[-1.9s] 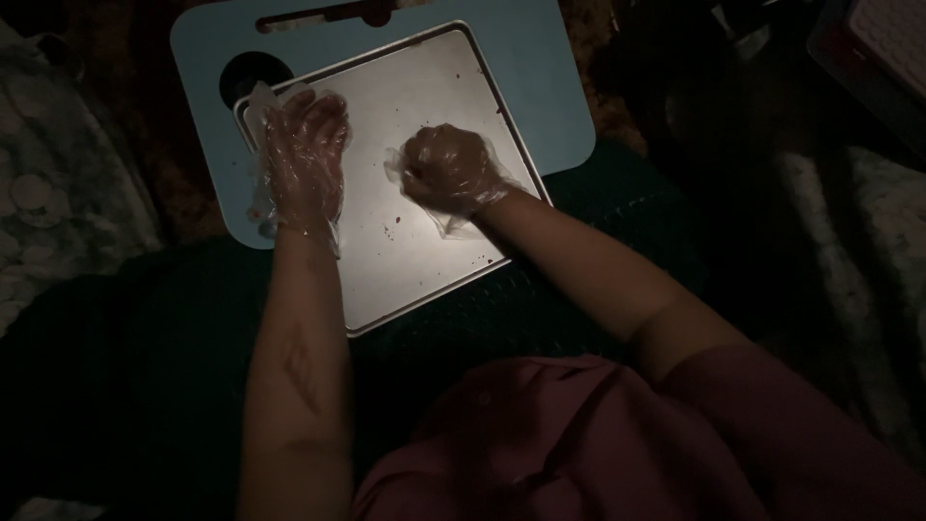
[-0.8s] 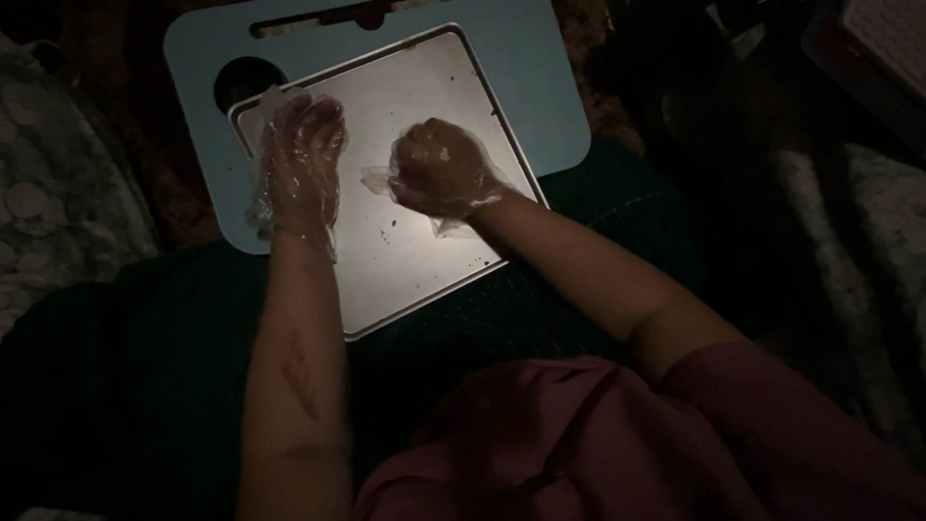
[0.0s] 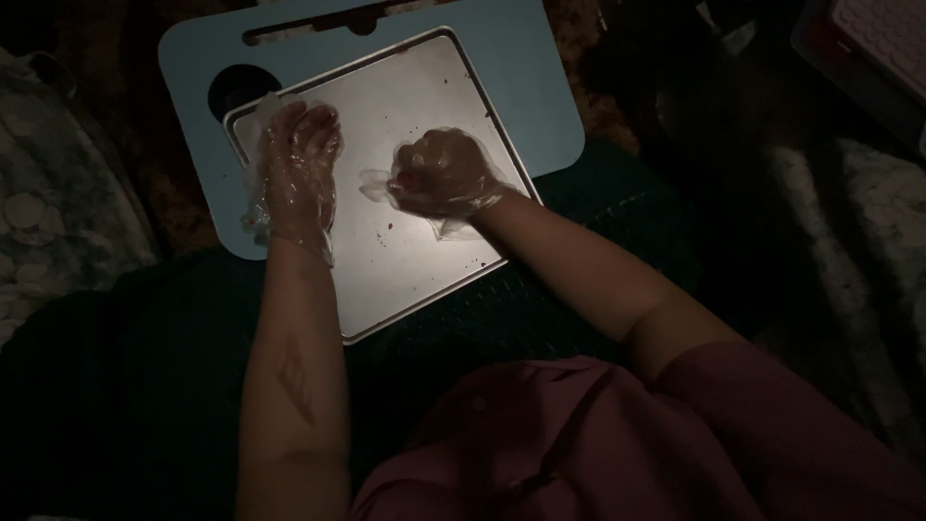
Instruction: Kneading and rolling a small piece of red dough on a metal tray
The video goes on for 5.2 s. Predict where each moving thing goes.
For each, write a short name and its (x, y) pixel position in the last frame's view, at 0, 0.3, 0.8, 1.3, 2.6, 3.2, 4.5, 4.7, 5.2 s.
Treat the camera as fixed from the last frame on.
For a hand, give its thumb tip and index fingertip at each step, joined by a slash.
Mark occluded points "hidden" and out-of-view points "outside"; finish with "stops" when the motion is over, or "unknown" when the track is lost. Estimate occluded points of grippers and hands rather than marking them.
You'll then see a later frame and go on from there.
left hand: (275, 119)/(301, 105) (277, 119)/(303, 107) (280, 116)/(303, 106) (282, 117)/(306, 107) (288, 117)/(304, 107) (297, 115)/(305, 108) stops
right hand: (385, 179)/(417, 179) (390, 178)/(414, 182) (380, 190)/(422, 173) (385, 195)/(419, 179) (387, 187)/(395, 175) (390, 190)/(399, 177) stops

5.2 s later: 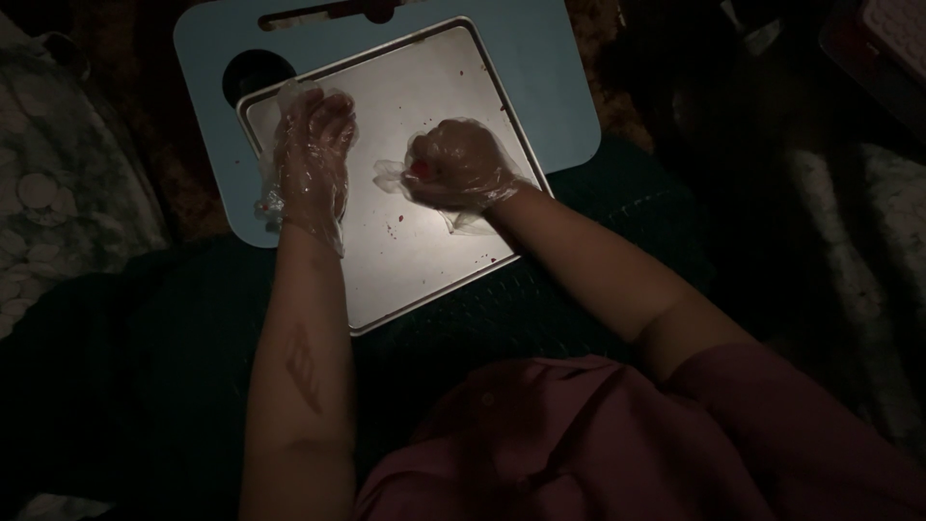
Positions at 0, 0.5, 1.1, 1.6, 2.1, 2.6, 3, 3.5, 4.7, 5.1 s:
right hand: (404, 179)/(415, 167) (403, 181)/(408, 160) (404, 175)/(412, 165) (403, 178)/(412, 166) (402, 178)/(410, 163) (403, 177)/(411, 164) (403, 178)/(415, 164) (403, 177)/(411, 165) (396, 175)/(391, 155) (398, 170)/(396, 139)

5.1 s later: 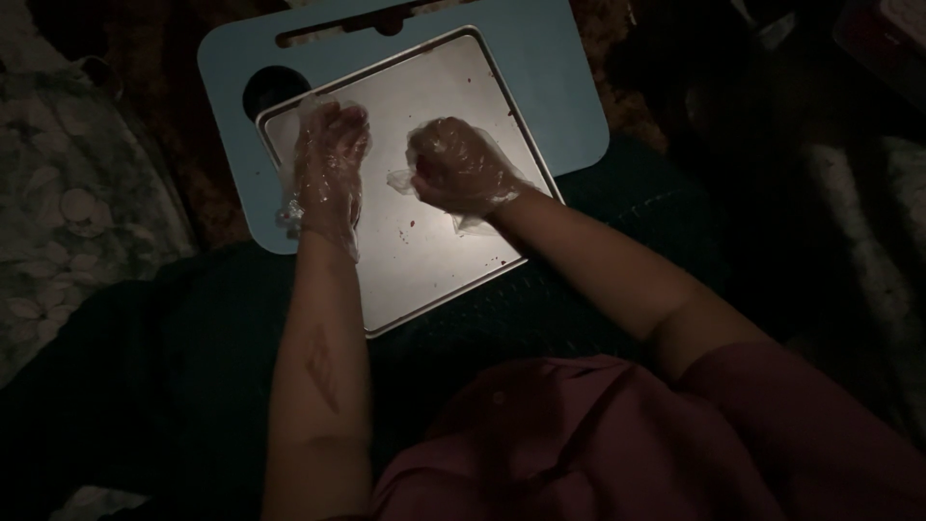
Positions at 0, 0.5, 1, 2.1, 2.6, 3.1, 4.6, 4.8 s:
right hand: (410, 177)/(407, 147) (416, 169)/(407, 151) (411, 177)/(398, 147) (412, 185)/(447, 182) (450, 162)/(408, 181) (445, 159)/(398, 178) (448, 162)/(406, 182) (452, 170)/(411, 178)

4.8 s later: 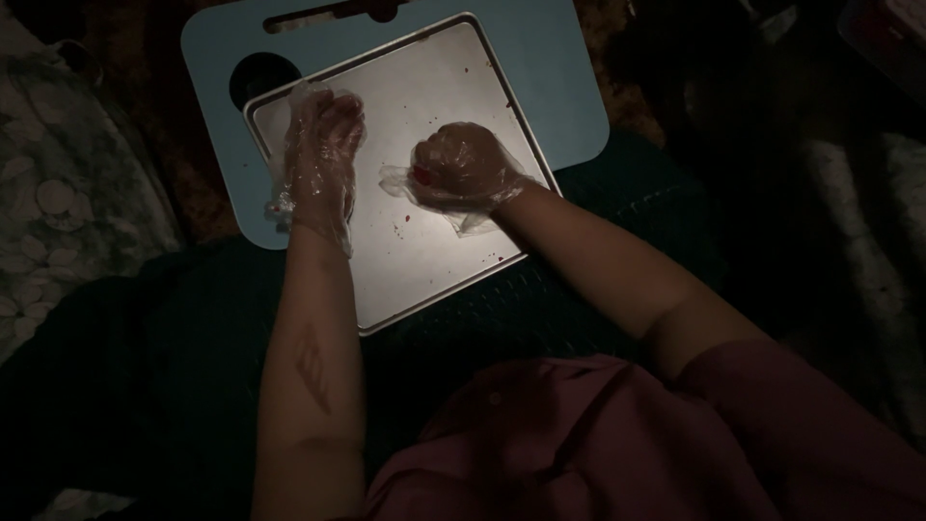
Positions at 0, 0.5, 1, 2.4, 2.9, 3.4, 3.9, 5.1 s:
right hand: (447, 162)/(406, 170) (429, 172)/(394, 182) (458, 153)/(400, 175) (448, 146)/(400, 172) (436, 164)/(419, 174) (458, 147)/(406, 176) (450, 147)/(405, 167) (449, 147)/(405, 171)

